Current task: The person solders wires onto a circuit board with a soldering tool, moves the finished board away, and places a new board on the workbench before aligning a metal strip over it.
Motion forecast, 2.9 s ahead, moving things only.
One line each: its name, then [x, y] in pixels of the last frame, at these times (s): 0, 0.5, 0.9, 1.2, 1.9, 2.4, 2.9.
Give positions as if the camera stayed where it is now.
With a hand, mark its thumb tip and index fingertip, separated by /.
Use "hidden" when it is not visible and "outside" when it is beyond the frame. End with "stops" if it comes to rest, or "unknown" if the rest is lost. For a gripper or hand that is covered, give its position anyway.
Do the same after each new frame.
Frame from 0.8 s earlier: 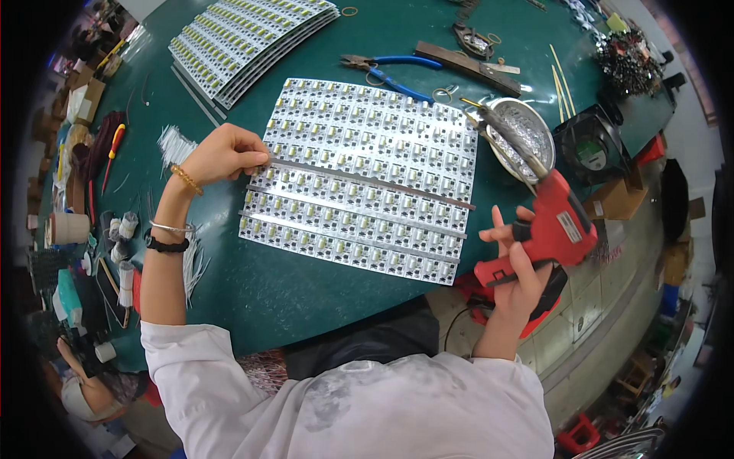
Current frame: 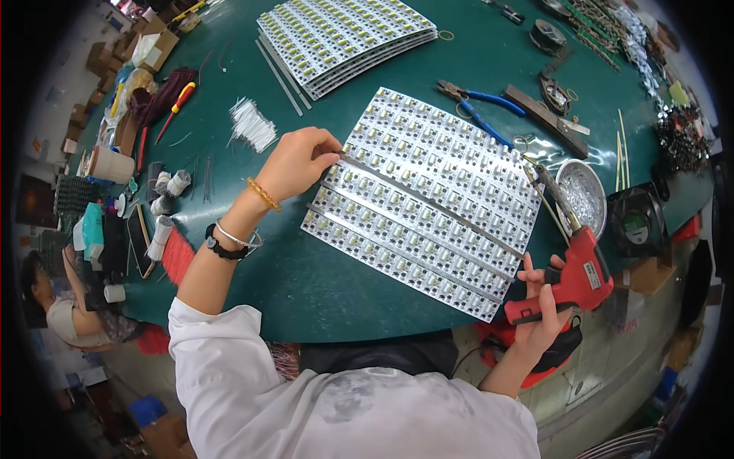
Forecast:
left hand: [333, 154]/[334, 149] [321, 146]/[322, 143] [301, 102]/[290, 112] [303, 96]/[294, 104] [283, 88]/[276, 87] [291, 83]/[287, 92] [291, 81]/[288, 90]

